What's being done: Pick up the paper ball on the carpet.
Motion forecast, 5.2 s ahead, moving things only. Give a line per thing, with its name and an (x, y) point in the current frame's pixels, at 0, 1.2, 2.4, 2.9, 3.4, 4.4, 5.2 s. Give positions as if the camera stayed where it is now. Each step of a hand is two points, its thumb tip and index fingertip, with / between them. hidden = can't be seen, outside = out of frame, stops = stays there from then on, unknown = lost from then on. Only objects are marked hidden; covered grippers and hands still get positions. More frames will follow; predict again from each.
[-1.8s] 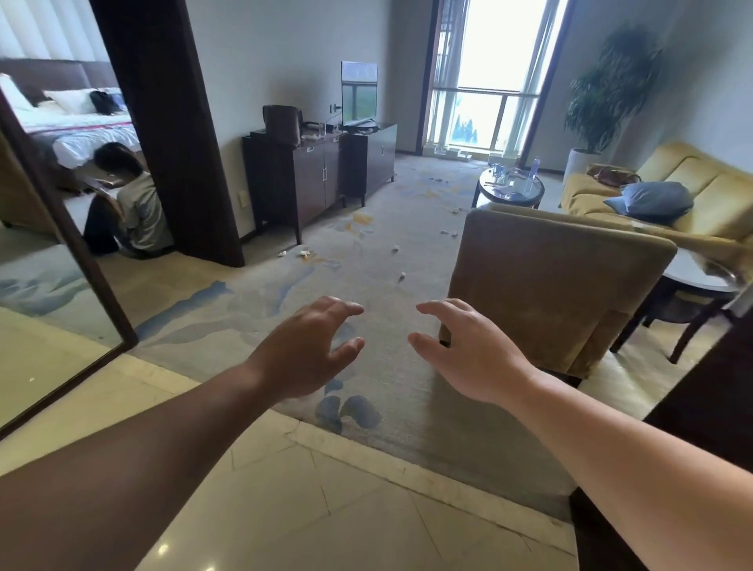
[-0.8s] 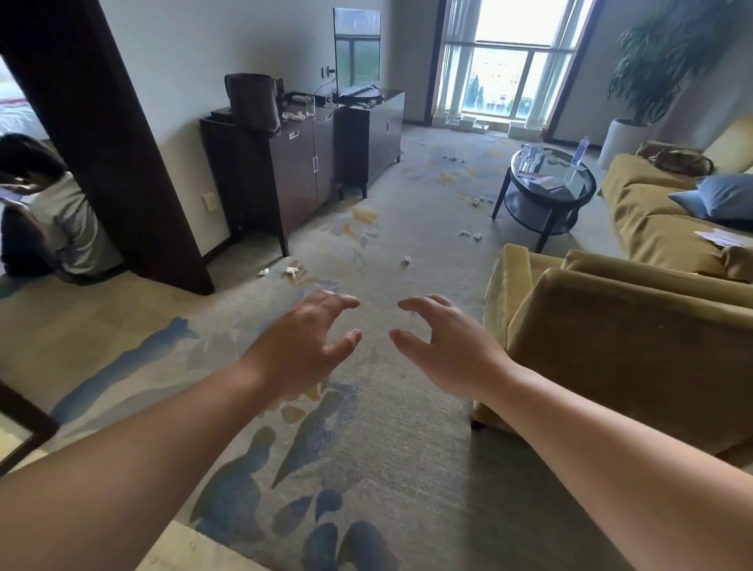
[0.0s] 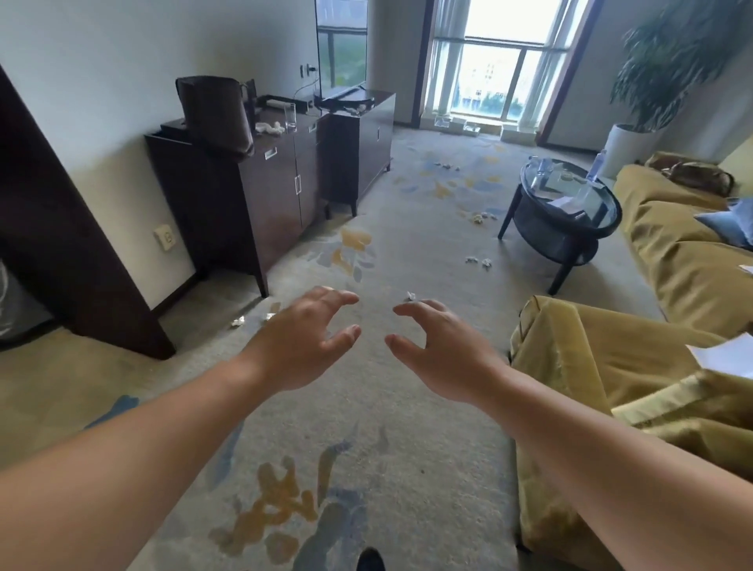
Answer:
small crumpled white paper ball: (238, 321) hidden hidden (245, 312) (263, 311) hidden hidden
crumpled white paper ball: (269, 316) (269, 316) (269, 316) (269, 316) (269, 316) (323, 274) (404, 274)
left hand: (358, 324)/(358, 291) (242, 173)/(244, 168) (247, 267)/(247, 268) (246, 315)/(245, 312) (261, 313)/(263, 313) (324, 266)/(323, 268) (410, 270)/(401, 268)
right hand: (383, 331)/(390, 300) (262, 174)/(268, 171) (258, 255)/(265, 256) (264, 298)/(268, 299) (268, 301)/(273, 302) (327, 255)/(332, 258) (410, 274)/(415, 278)

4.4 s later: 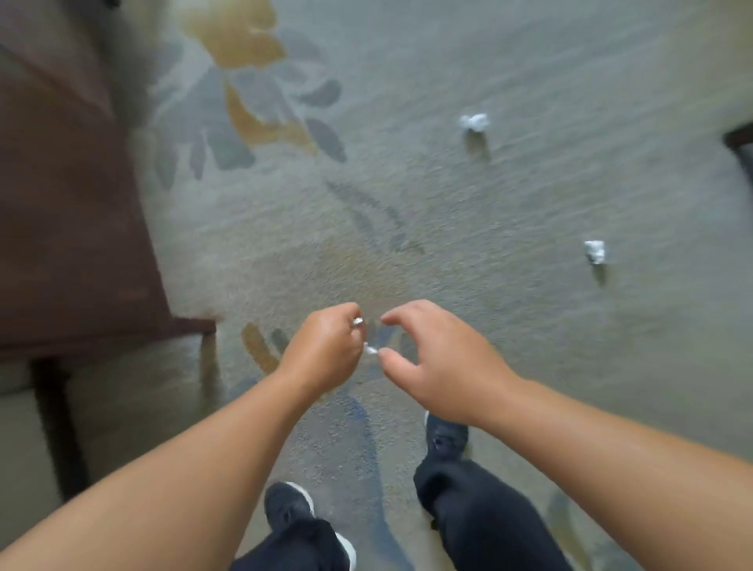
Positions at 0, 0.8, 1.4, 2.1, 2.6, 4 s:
crumpled white paper ball: (364, 338) (558, 136) hidden hidden hidden hidden
small crumpled white paper ball: (595, 251) (595, 251) (582, 248) (517, 151) hidden hidden
left hand: (354, 324)/(360, 336) (574, 123)/(550, 139) (544, 163)/(522, 172) (506, 144)/(489, 155) (470, 140)/(454, 155) outside
right hand: (377, 348)/(379, 315) (602, 146)/(598, 142) (572, 257)/(582, 244) (517, 153)/(514, 150) (467, 133)/(455, 128) outside

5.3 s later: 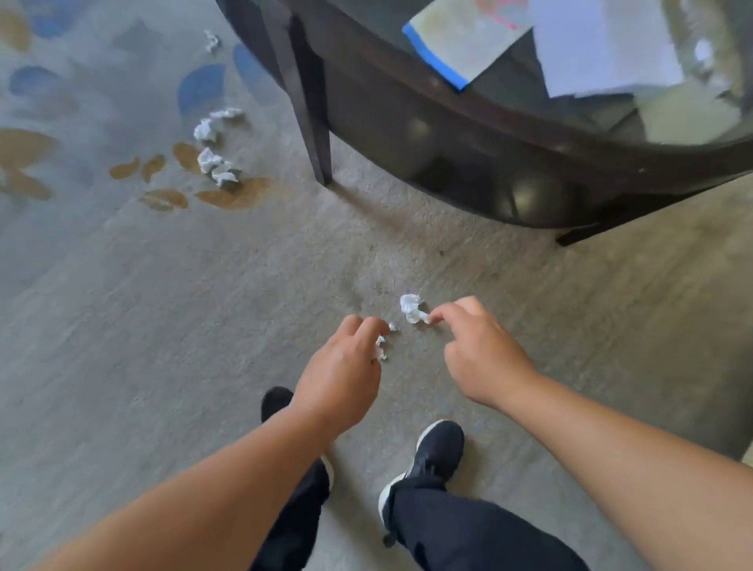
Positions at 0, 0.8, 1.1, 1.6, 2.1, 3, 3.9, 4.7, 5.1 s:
crumpled white paper ball: (384, 341) (389, 330) (374, 319) (235, 263) outside hidden hidden hidden hidden
crumpled white paper ball: (413, 308) (397, 303) (391, 301) (306, 256) (66, 126) hidden hidden hidden hidden
crumpled white paper ball: (205, 131) (205, 131) (205, 131) (205, 131) (205, 131) (205, 131) (205, 131) (182, 96) (192, 59)
twisted white paper wad: (227, 114) (227, 114) (227, 114) (227, 114) (227, 114) (227, 114) (227, 114) (220, 111) (204, 68)
left hand: (368, 347)/(386, 323) (377, 347)/(387, 329) (362, 318)/(371, 313) (247, 267)/(235, 261) outside (76, 60)/(93, 66) (204, 161)/(208, 155) (182, 100)/(179, 89) (194, 58)/(184, 52)
right hand: (460, 336)/(431, 313) (413, 316)/(402, 308) (388, 300)/(391, 293) (300, 243)/(283, 250) (81, 124)/(32, 111) (142, 87)/(125, 81) (219, 174)/(223, 164) (226, 110)/(223, 105) (204, 74)/(204, 66)

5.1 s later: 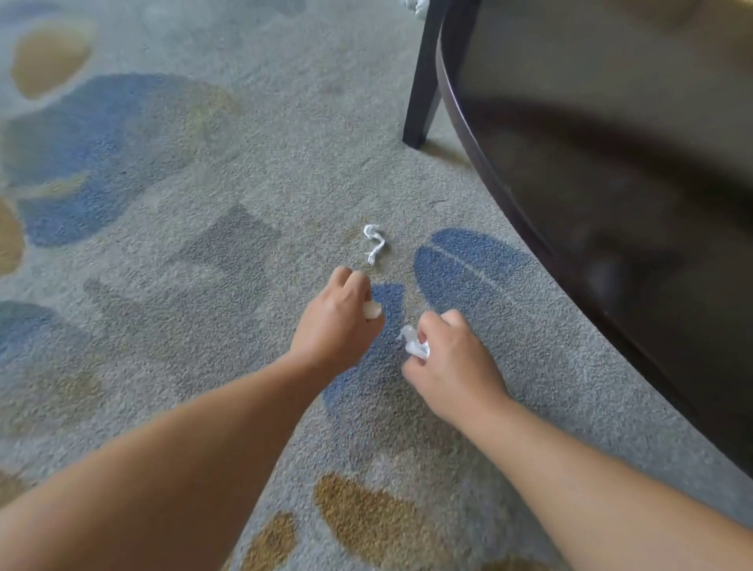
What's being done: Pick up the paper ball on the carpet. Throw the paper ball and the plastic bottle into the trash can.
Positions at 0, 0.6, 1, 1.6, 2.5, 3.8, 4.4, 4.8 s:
twisted white paper wad: (414, 343) (412, 318) (255, 324) hidden hidden hidden hidden hidden
thin twisted white paper scrap: (374, 243) (362, 239) (147, 284) hidden hidden hidden hidden hidden
left hand: (376, 307)/(361, 302) (363, 270)/(365, 260) (145, 281)/(159, 257) unknown
right hand: (410, 353)/(424, 347) (410, 320)/(408, 302) (257, 336)/(237, 307) unknown

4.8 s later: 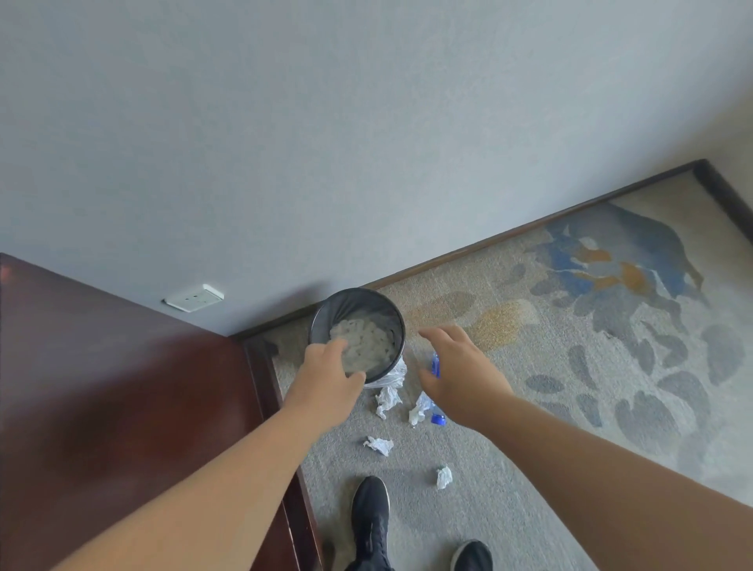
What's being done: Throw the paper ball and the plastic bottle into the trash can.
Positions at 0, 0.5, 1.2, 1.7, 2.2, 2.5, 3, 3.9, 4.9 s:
crumpled white tissue: (387, 400) (387, 400) (387, 400) (391, 395) (419, 415) (416, 399) hidden hidden hidden
crumpled white paper ball: (444, 477) (444, 477) (444, 477) (444, 477) (444, 477) (444, 477) (449, 485) (417, 443) (401, 380)
plastic bottle with blue cap and label: (438, 389) (438, 389) (438, 389) (438, 389) (438, 389) (438, 389) (438, 389) (438, 389) (451, 344)
left hand: (361, 367)/(345, 337) (406, 448)/(401, 418) (391, 451)/(395, 437) (384, 409)/(388, 408) (417, 419)/(422, 401) (415, 421)/(418, 412) (441, 493)/(447, 486) (416, 443)/(414, 438) (411, 368)/(402, 382)
right hand: (423, 365)/(418, 324) (473, 436)/(470, 401) (444, 460)/(441, 435) (437, 459)/(433, 433) (446, 446)/(441, 425) (450, 444)/(447, 423) (458, 432)/(455, 412) (452, 390)/(428, 372) (444, 360)/(451, 343)

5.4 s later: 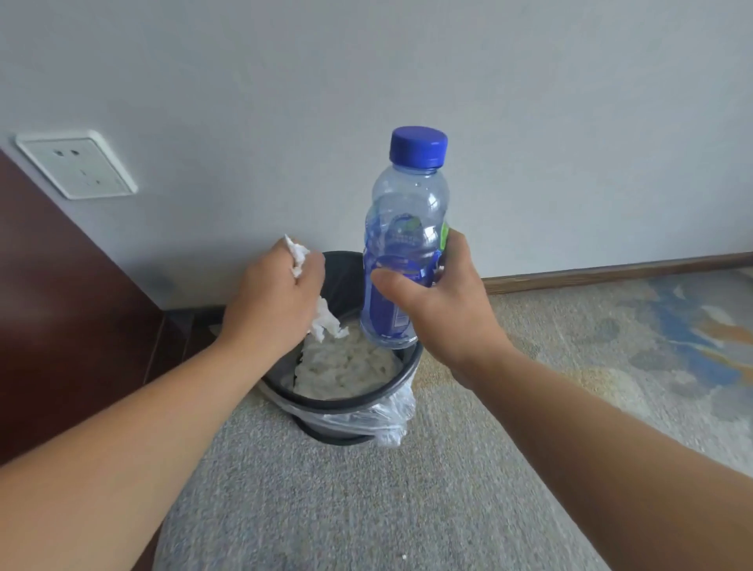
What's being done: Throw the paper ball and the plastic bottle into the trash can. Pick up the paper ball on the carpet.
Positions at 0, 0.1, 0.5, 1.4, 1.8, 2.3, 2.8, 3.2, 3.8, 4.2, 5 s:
crumpled white paper ball: (311, 294) (314, 303) (322, 322) (324, 327) hidden hidden hidden hidden hidden hidden hidden
plastic bottle with blue cap and label: (404, 241) (395, 251) (385, 271) (377, 282) (349, 359) (349, 359) (349, 359) (349, 359) hidden hidden hidden
left hand: (311, 254)/(300, 283) (318, 266)/(305, 291) (330, 290)/(317, 290) (334, 296)/(325, 296) (317, 309)/(320, 298) (529, 375)/(509, 325) unknown
right hand: (377, 275)/(407, 241) (369, 282)/(400, 250) (360, 300)/(395, 262) (351, 311)/(386, 266) (364, 319)/(400, 262) (649, 425)/(680, 330) unknown

